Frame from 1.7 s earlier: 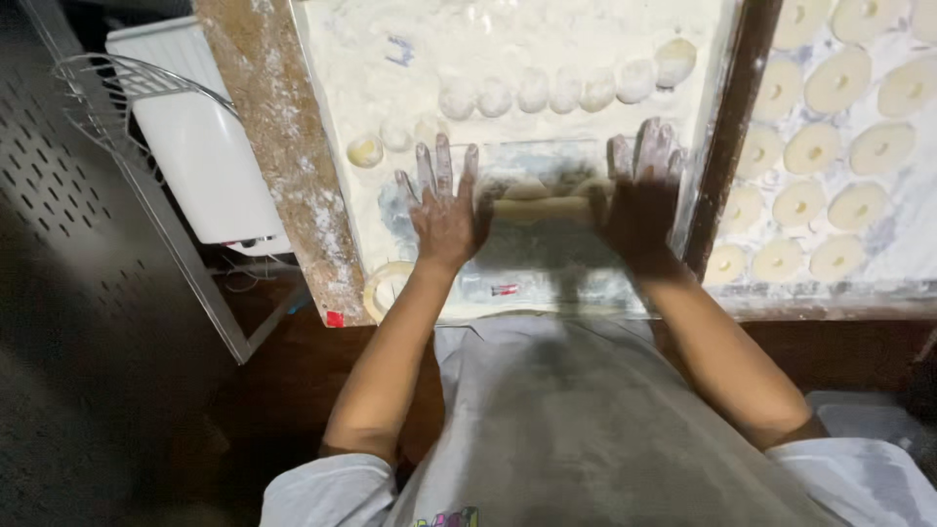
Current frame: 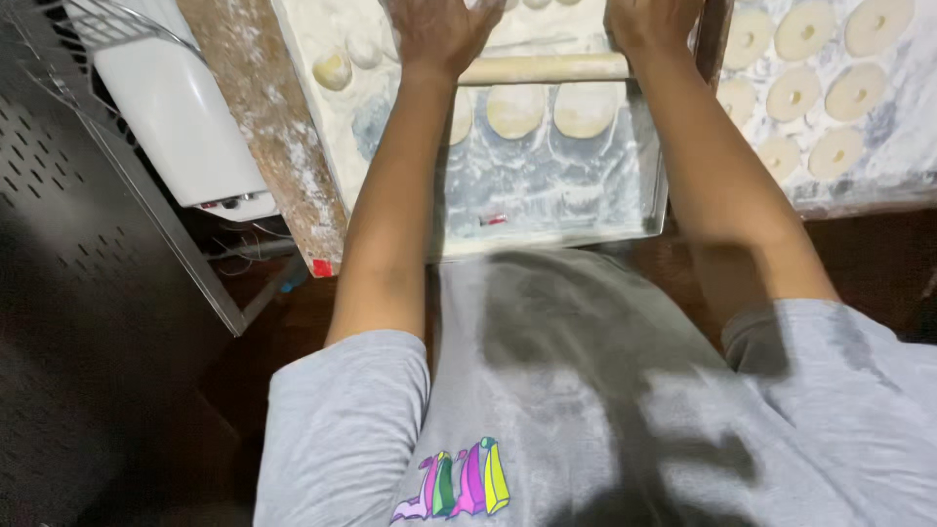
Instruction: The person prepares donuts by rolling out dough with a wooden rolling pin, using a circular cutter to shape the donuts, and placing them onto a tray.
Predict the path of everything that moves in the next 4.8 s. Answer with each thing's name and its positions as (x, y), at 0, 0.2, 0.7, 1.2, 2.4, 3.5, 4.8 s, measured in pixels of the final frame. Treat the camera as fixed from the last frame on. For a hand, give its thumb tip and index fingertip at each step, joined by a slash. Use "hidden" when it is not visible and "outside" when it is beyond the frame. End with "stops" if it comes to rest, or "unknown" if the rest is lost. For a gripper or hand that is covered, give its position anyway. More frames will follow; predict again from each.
wooden rolling pin: hidden (532, 181) (521, 209) (532, 253) (532, 253) (531, 114) (536, 267)
round dough piece: (457, 116) (457, 116) (457, 116) (448, 164) (438, 186) stops
round dough piece: (515, 110) (515, 110) (515, 110) (502, 158) (515, 151) stops

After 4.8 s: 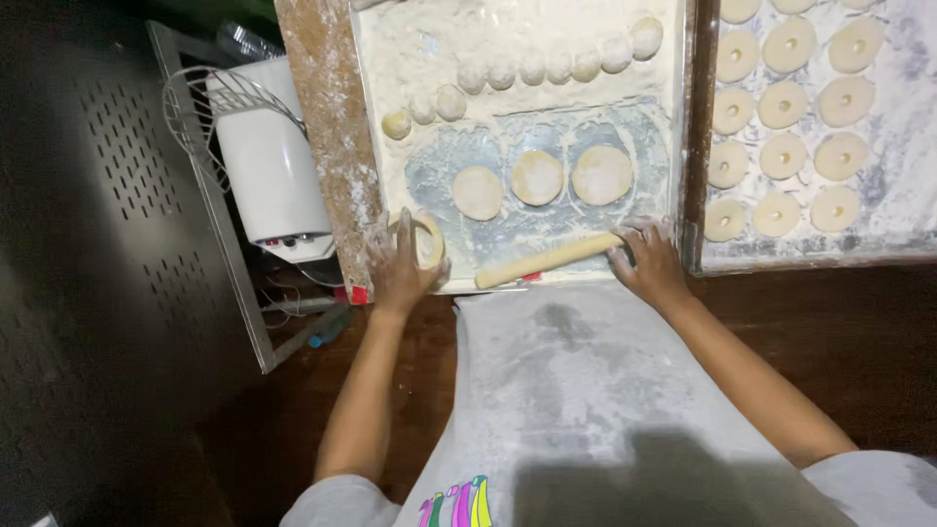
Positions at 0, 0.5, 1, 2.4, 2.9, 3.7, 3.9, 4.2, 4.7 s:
circular ring cutter: (413, 243) (460, 174) (466, 159) (463, 159) (437, 171) (467, 183) (479, 192) (510, 182) (521, 183)
round dough piece: (477, 192) (468, 175) (473, 161) (460, 157) (435, 169) (467, 188) (431, 163) stops
round dough piece: (537, 177) (537, 177) (537, 177) (537, 177) (537, 177) (537, 177) (537, 177) (512, 184) (526, 183)
left hand: (453, 266)/(419, 210) (494, 206)/(447, 155) (501, 200)/(452, 154) (494, 211)/(440, 158) (490, 201)/(426, 160) (486, 222)/(434, 171) (509, 217)/(460, 178) (538, 213)/(515, 151) (543, 207)/(523, 147)
right hand: (602, 245)/(614, 227) (601, 247)/(615, 239) (614, 239)/(625, 235) (612, 244)/(632, 233) (607, 240)/(629, 222) (605, 256)/(625, 248) (610, 246)/(630, 236) (605, 249)/(626, 238) (622, 236)/(648, 216)

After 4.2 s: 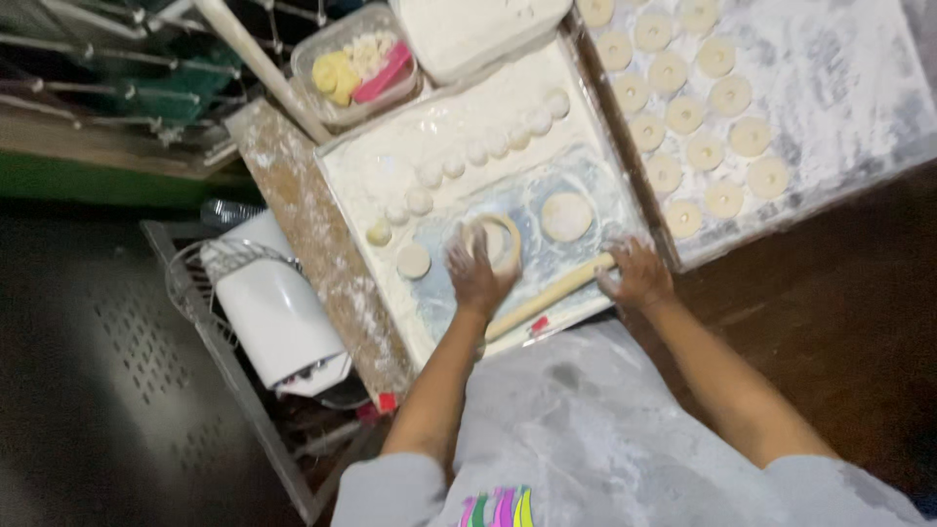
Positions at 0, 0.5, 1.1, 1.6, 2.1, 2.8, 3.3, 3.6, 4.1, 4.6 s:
circular ring cutter: (490, 243) (503, 238) (479, 226) (570, 210) (582, 216) (578, 213) (580, 210) (588, 171) (562, 185) (546, 203)
round dough piece: (492, 242) (505, 235) (481, 221) (492, 224) stops
round dough piece: (565, 217) (565, 217) (565, 217) (577, 209) (592, 219) (588, 215) (594, 209) (603, 166) (571, 176) (557, 195)
left hand: (524, 258)/(484, 214) (526, 252)/(490, 208) (525, 239)/(475, 203) (581, 246)/(567, 204) (593, 234)/(580, 178) (590, 232)/(577, 181) (593, 232)/(583, 191) (592, 220)/(587, 176) (598, 213)/(577, 170) (586, 226)/(558, 185)
right hand: (594, 269)/(608, 253) (605, 254)/(619, 229) (603, 254)/(614, 233) (600, 259)/(613, 243) (606, 257)/(618, 237) (601, 257)/(611, 238) (592, 265)/(600, 245) (600, 258)/(614, 237) (606, 253)/(615, 238) (599, 262)/(608, 242)

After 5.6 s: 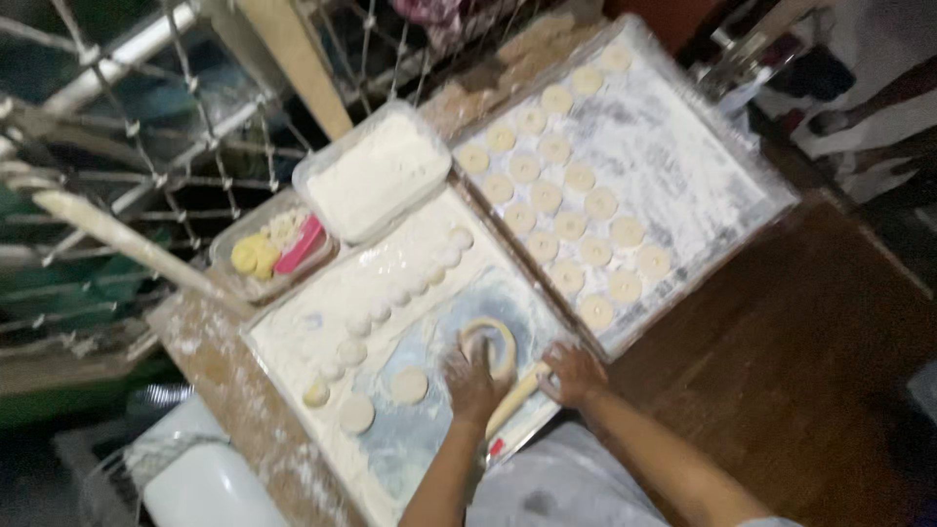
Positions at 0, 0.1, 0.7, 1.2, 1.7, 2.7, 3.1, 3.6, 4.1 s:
circular ring cutter: (486, 348) (499, 340) (478, 344) (504, 345) (494, 333) (492, 331) (493, 330) (494, 332) (500, 326)
round dough piece: (486, 350) (505, 345) (474, 343) (501, 346) (493, 330) (494, 333) (494, 333) (494, 333) (507, 331)
left hand: (508, 358)/(476, 324) (518, 368)/(500, 325) (509, 358)/(475, 325) (522, 358)/(493, 323) (527, 359)/(486, 321) (522, 352)/(482, 315) (523, 351)/(482, 315) (525, 353)/(483, 315) (529, 350)/(492, 311)

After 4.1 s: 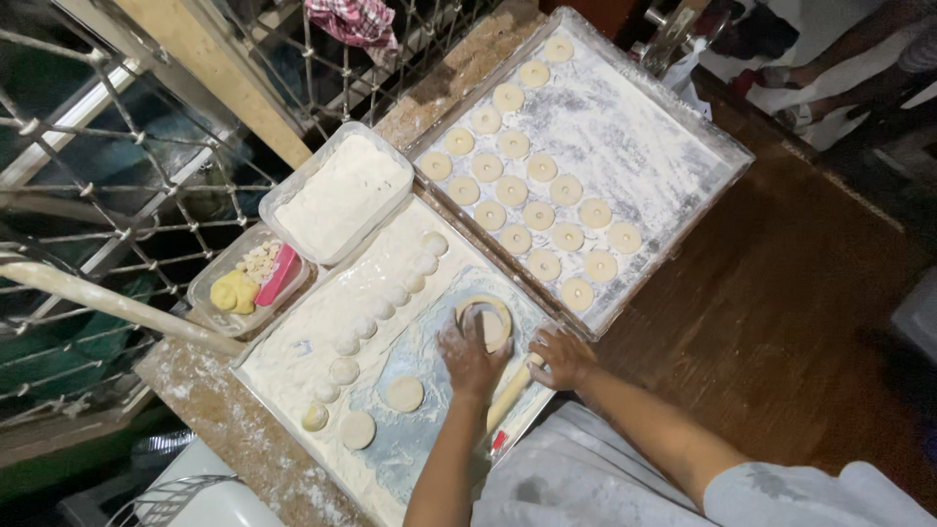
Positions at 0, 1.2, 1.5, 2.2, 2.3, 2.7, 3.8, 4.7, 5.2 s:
round dough piece: (489, 329) (479, 323) (487, 327) (477, 321) (491, 327) (475, 314) (492, 330) (462, 319) (463, 316)

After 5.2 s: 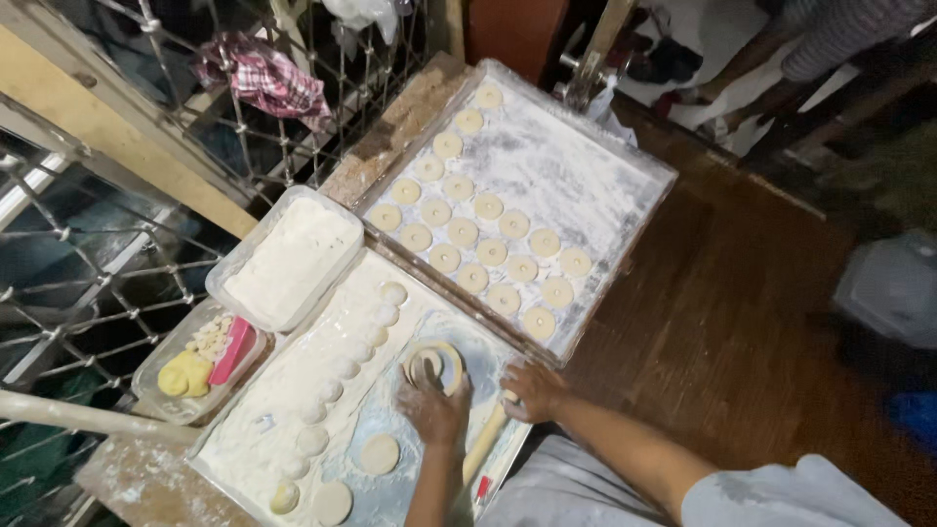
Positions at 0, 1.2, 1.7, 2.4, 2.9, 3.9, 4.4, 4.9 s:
circular ring cutter: (432, 369) (442, 362) (448, 370) (452, 365) (456, 360) (452, 361) (454, 363) (452, 369)
round dough piece: (427, 363) (439, 358) hidden hidden (461, 368) (457, 364) (460, 363) (451, 367)
left hand: (473, 374)/(433, 355) (482, 374)/(447, 345) (471, 394)/(446, 363) (469, 388)/(445, 364) (484, 379)/(446, 357) stops
right hand: (505, 403)/(501, 382) (505, 405)/(503, 387) (496, 429)/(498, 419) (443, 422)/(399, 404) (494, 402)/(510, 403) stops

